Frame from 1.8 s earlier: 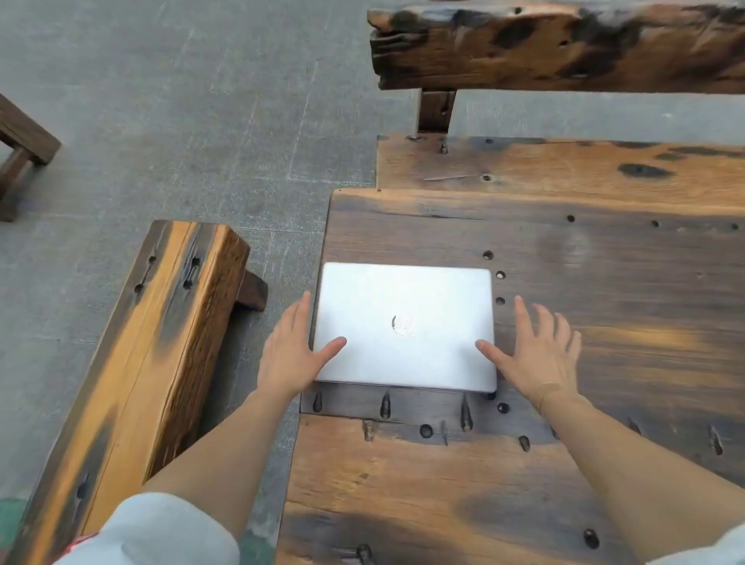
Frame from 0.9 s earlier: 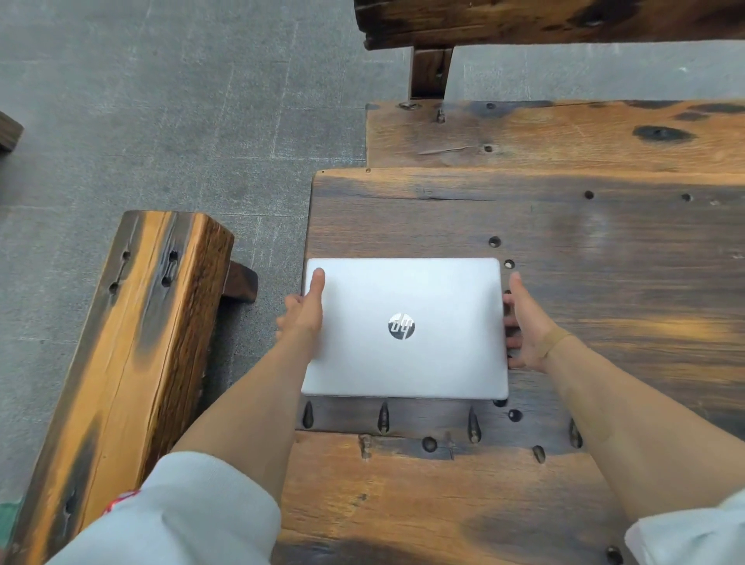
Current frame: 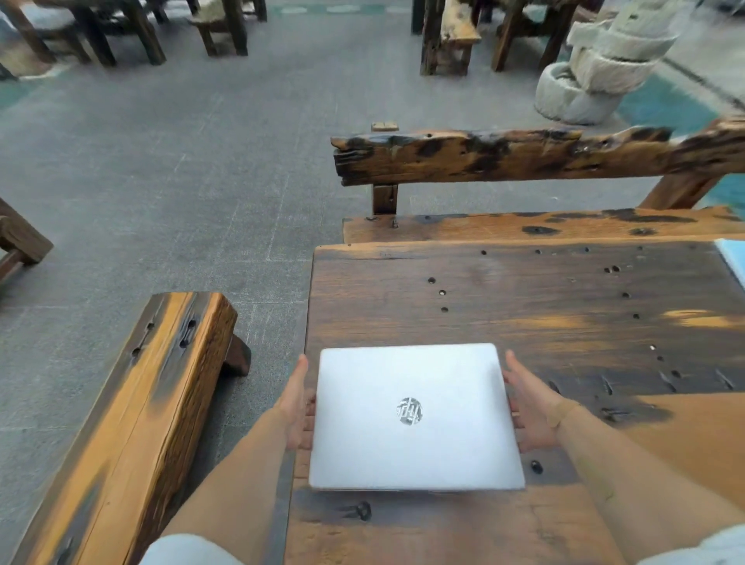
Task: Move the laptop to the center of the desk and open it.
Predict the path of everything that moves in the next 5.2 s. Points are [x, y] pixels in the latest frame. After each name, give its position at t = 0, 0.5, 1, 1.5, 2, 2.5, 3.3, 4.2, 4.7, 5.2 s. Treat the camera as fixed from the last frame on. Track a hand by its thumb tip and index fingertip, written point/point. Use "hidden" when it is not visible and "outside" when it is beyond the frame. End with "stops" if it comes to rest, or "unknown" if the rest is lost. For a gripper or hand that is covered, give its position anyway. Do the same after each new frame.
silver HP laptop: [413, 416] outside outside outside outside outside outside outside outside outside
left hand: [307, 356]/[332, 399] [382, 423]/[393, 460] [649, 553]/outside outside outside outside [733, 411]/[724, 442] [706, 396]/[673, 417] [695, 396]/[658, 404] [700, 400]/[657, 403]
right hand: [505, 346]/[484, 388] [709, 546]/[639, 544] outside outside outside outside outside outside outside outside

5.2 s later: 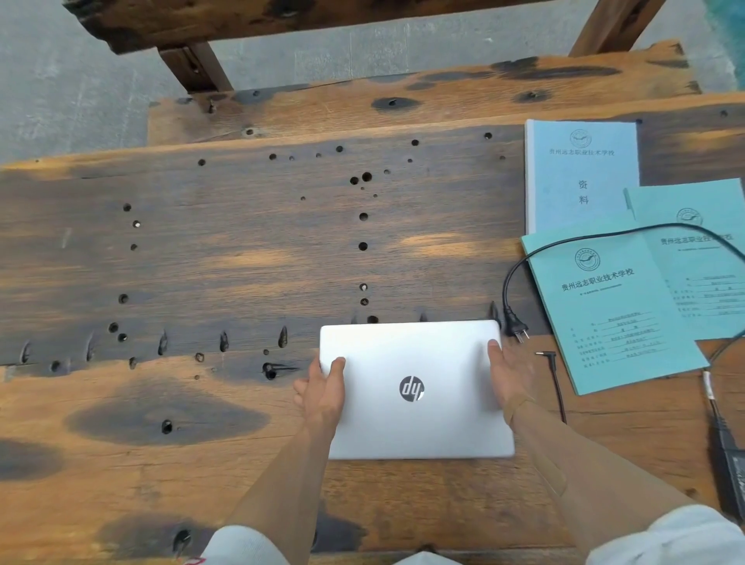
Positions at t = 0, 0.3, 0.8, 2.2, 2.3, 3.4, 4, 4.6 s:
silver HP laptop: [414, 389] [414, 388] [412, 383] [407, 382] [407, 382] [411, 388] [409, 362] [410, 366]
left hand: [338, 358]/[317, 355] [336, 364]/[321, 357] [346, 421]/[321, 397] [412, 451]/[448, 410] [410, 454]/[447, 411] [429, 382]/[443, 357] [421, 270]/[404, 271] [404, 287]/[408, 282]
right hand: [493, 341]/[501, 342] [489, 346]/[502, 347] [503, 412]/[501, 406] [506, 504]/[502, 450] [501, 502]/[492, 449] [516, 485]/[478, 442] [506, 484]/[478, 445] [501, 502]/[482, 453]

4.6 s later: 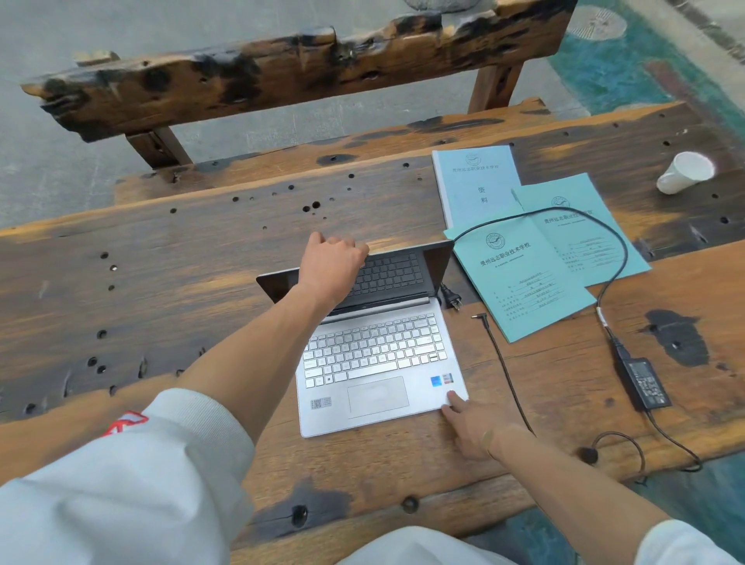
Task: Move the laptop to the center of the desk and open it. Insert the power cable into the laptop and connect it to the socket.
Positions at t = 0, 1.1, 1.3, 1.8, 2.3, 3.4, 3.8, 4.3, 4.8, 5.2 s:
left hand: [350, 258]/[353, 255] [450, 360]/[424, 315] [453, 355]/[427, 309] [454, 347]/[430, 302] [453, 348]/[430, 303] [453, 351]/[429, 305] [453, 351]/[429, 304] [446, 348]/[429, 299] [462, 347]/[452, 301] [483, 345]/[476, 303]
right hand: [462, 432]/[442, 401] [506, 349]/[504, 341] [495, 334]/[490, 327] [483, 323]/[486, 324] [461, 310]/[460, 303] [450, 309]/[450, 307] [447, 314]/[447, 307] [455, 333]/[457, 307] [536, 361]/[547, 334] [614, 389]/[631, 368]

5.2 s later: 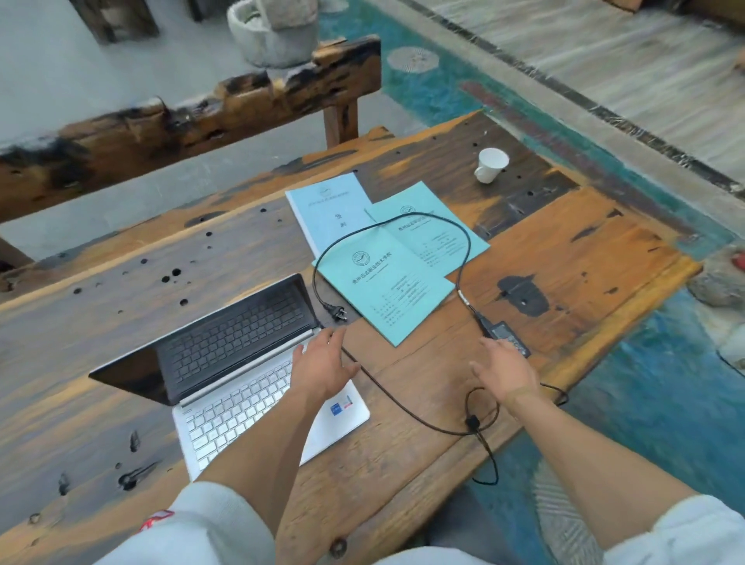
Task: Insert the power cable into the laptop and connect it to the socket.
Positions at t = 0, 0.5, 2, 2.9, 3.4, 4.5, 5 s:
black power adapter with cable: [508, 341] [504, 339] [561, 344] outside outside outside outside
left hand: [357, 360]/[343, 322] [356, 330]/[340, 309] [423, 282]/[415, 284] [706, 370]/[702, 359] outside outside [607, 552]/[597, 544]
right hand: [472, 359]/[482, 336] [490, 332]/[502, 312] [549, 346]/[560, 329] outside outside outside outside

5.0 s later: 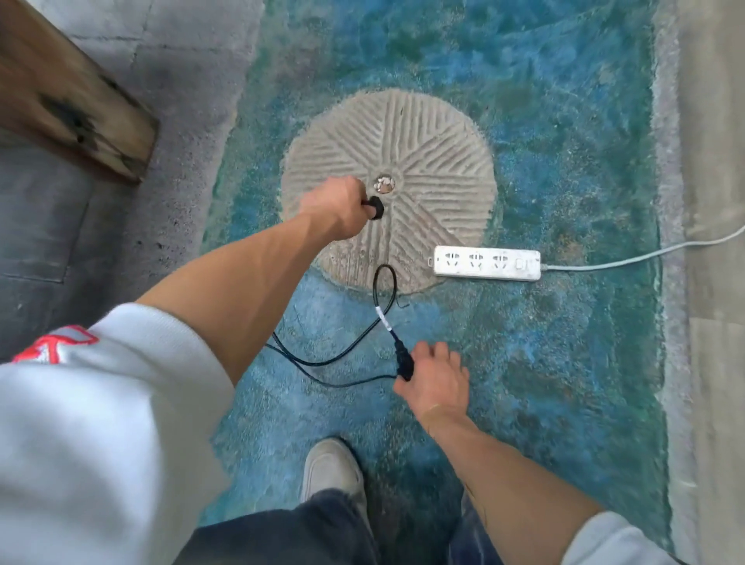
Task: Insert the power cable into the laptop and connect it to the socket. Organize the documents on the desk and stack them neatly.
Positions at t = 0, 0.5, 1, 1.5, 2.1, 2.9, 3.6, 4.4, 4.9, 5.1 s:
left hand: [371, 209]/[358, 214] [421, 236]/[422, 224] [439, 251]/[438, 244] [452, 252]/[448, 246] [454, 253]/[459, 245] [453, 260]/[458, 252] [432, 264]/[427, 206] unknown
right hand: [397, 377]/[417, 355] [400, 347]/[419, 331] [484, 280]/[488, 242] [483, 276]/[486, 242] [483, 276]/[487, 241] [486, 280]/[491, 242] [495, 284]/[515, 236] unknown

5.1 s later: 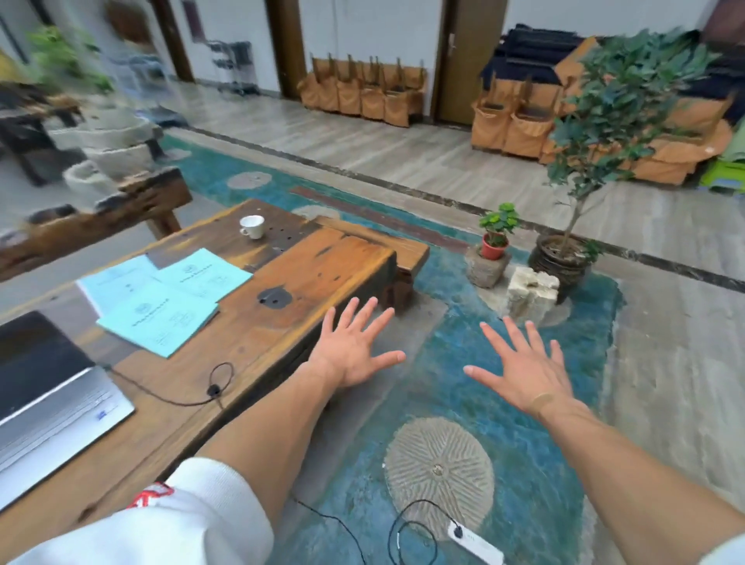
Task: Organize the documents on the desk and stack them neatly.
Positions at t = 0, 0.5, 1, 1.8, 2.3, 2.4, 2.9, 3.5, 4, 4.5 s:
green booklet: [158, 316] [158, 316] [158, 316] [158, 316] [158, 316] [158, 316] [162, 312] [170, 320] [179, 294] [208, 278]
left hand: [397, 352]/[385, 307] [219, 363]/[197, 327] [145, 328]/[128, 308] [149, 303]/[128, 297] [155, 291]/[133, 295] [152, 293]/[129, 299] [145, 315]/[120, 324] [141, 324]/[140, 325] [150, 297]/[149, 297] [183, 283]/[177, 287]
right hand: [462, 366]/[478, 322] [317, 350]/[326, 305] [231, 308]/[243, 273] [206, 277]/[212, 258] [202, 270]/[207, 258] [198, 275]/[203, 264] [185, 297]/[192, 288] [189, 308]/[196, 305] [201, 282]/[201, 279] [226, 270]/[225, 265]

